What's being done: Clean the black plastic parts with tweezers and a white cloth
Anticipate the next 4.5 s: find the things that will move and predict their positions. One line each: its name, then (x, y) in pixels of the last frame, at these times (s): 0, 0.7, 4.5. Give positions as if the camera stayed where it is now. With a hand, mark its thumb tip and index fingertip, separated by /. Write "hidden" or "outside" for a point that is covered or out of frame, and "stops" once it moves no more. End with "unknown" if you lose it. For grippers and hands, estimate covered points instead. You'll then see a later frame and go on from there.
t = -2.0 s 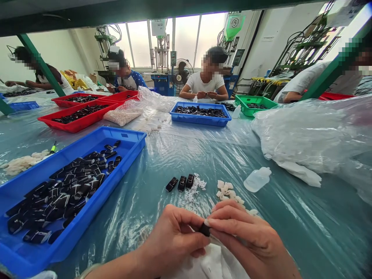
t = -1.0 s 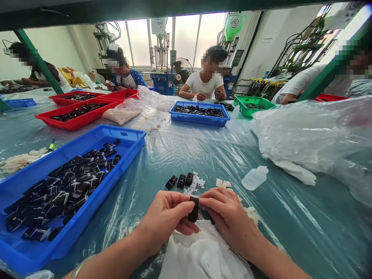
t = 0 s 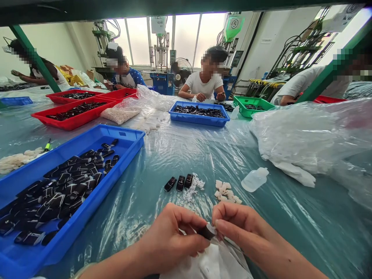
left hand: (209, 244)/(217, 243) (206, 247)/(220, 253) (152, 189)/(153, 176)
right hand: (214, 219)/(222, 234) (210, 229)/(212, 235) (203, 224)/(198, 226)

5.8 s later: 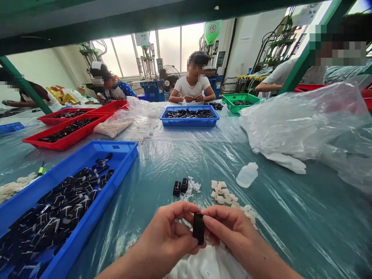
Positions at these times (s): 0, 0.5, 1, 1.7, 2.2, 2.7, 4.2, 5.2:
small black plastic part: (198, 229) (200, 231) (197, 229) (199, 231) (204, 240) (205, 245) (206, 250) (207, 255)
translucent white squeeze bottle: (247, 175) (247, 175) (247, 175) (242, 175) (223, 211) (221, 219) (223, 225) (224, 228)
left hand: (199, 246)/(202, 217) (204, 245)/(207, 215) (202, 240)/(200, 217) (203, 248)/(206, 229) (208, 261)/(216, 247) (208, 268)/(222, 248) (208, 277)/(220, 250) (208, 278)/(218, 260)
right hand: (201, 218)/(196, 229) (203, 214)/(196, 225) (245, 175)/(252, 160) (232, 178)/(232, 166) (239, 202)/(211, 191) (231, 206)/(208, 202) (229, 209)/(210, 210) (231, 219)/(210, 219)

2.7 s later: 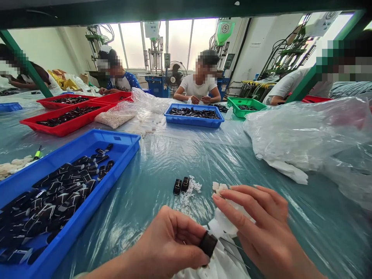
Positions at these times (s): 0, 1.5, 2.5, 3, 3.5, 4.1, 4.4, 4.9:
small black plastic part: (208, 244) (208, 250) (208, 255) (210, 257) (210, 259) (210, 260) (210, 259) (209, 256)
translucent white squeeze bottle: (227, 220) (229, 226) (230, 230) (230, 232) (227, 228) (230, 233) stops
left hand: (211, 268)/(226, 249) (211, 278)/(224, 252) (210, 278)/(221, 261) outside/(221, 273) outside/(221, 272) outside/(223, 268) outside/(222, 264) (211, 278)/(220, 263)
right hand: (237, 208)/(214, 202) (236, 211)/(216, 210) (239, 221)/(215, 219) (235, 225)/(214, 220) (234, 215)/(214, 214) (234, 218)/(215, 217) (237, 219)/(217, 220) (237, 224)/(216, 222)

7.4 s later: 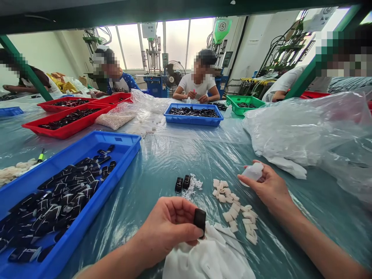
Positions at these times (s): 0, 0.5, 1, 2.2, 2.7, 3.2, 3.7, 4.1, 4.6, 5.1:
small black plastic part: (199, 221) (197, 215) (201, 225) (205, 231) (203, 231) (202, 231) (185, 199) (188, 203) (192, 211) (200, 220)
left hand: (209, 235)/(203, 220) (204, 227)/(199, 218) (206, 235)/(205, 223) (211, 249)/(213, 234) (208, 245)/(210, 237) (205, 244)/(209, 236) (194, 204)/(190, 201) (196, 207)/(192, 204) (193, 198)/(196, 210) (206, 229)/(208, 220)
right hand: (238, 170)/(249, 161) (228, 210)/(230, 221) (224, 209)/(224, 222) (217, 231)/(204, 226) (212, 227)/(198, 231) (210, 226)/(197, 232) (202, 202)/(189, 199) (197, 200)/(193, 209) (205, 200)/(202, 207) (207, 209)/(206, 211)

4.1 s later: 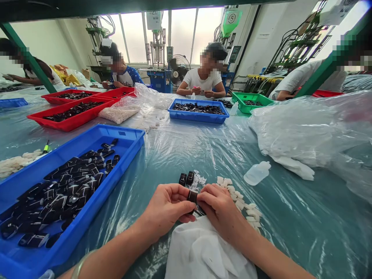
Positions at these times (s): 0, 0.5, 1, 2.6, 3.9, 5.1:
small black plastic part: (192, 198) (196, 207) (205, 216) (206, 218) (91, 186) hidden
left hand: (202, 203)/(197, 200) (199, 194)/(201, 206) (212, 225)/(213, 216) (210, 229)/(219, 224) (83, 184)/(91, 178) (184, 185)/(186, 184)
right hand: (201, 197)/(197, 205) (210, 196)/(206, 204) (213, 206)/(211, 208) (214, 215)/(206, 210) unknown

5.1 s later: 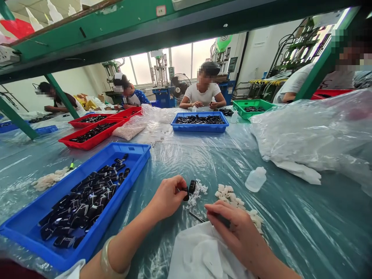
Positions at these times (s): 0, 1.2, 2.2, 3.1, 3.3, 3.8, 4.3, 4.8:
small black plastic part: (185, 193) (202, 220) (204, 215) (212, 226) (212, 228) stops
translucent white squeeze bottle: (256, 179) (256, 179) (251, 178) (225, 206) (225, 208) (226, 208) (226, 210) (226, 211)
left hand: (185, 193)/(186, 192) (209, 208)/(202, 222) (214, 225)/(208, 223) (216, 239)/(219, 238) (215, 242)/(221, 241) stops
right hand: (211, 213)/(202, 212) (210, 228)/(199, 215) (242, 179)/(243, 172) (239, 198)/(215, 192) (236, 199)/(214, 194) (237, 199)/(215, 197) (236, 200)/(217, 199) (236, 199)/(217, 200)

